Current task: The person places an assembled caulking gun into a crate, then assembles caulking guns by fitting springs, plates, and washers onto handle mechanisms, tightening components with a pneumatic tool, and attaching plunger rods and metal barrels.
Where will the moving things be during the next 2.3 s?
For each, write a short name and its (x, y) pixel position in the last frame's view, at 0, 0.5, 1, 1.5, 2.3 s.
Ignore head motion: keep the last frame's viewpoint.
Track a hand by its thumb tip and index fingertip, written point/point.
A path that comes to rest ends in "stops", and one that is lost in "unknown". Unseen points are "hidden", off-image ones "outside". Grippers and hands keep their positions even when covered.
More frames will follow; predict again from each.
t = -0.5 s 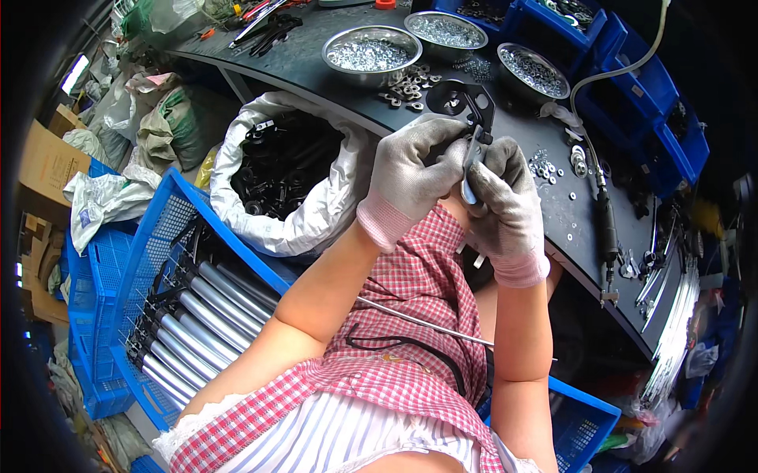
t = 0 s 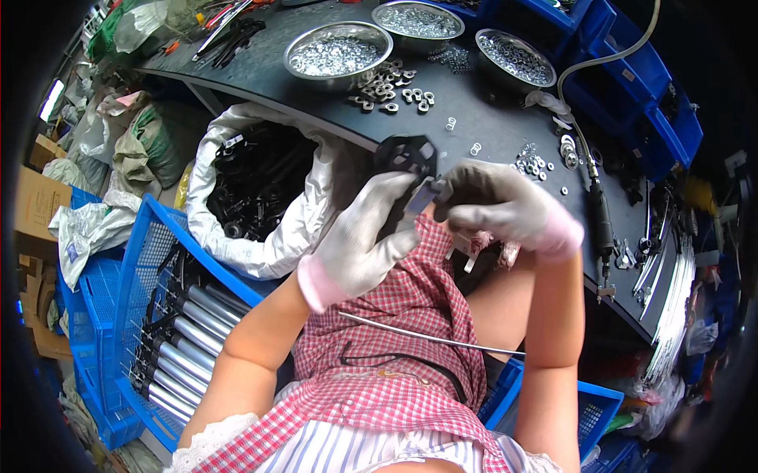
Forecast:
black caulking gun handle mechanism: (409, 169) (370, 173) (436, 166) (466, 210) (382, 170)
left hand: (427, 235)/(413, 179) (369, 224)/(373, 183) (413, 214)/(425, 171) (434, 250)/(460, 224) (371, 224)/(370, 149)
right hand: (458, 188)/(458, 179) (490, 116)/(489, 110) (456, 171)/(455, 151) (472, 216)/(476, 204) (416, 334)/(417, 321)

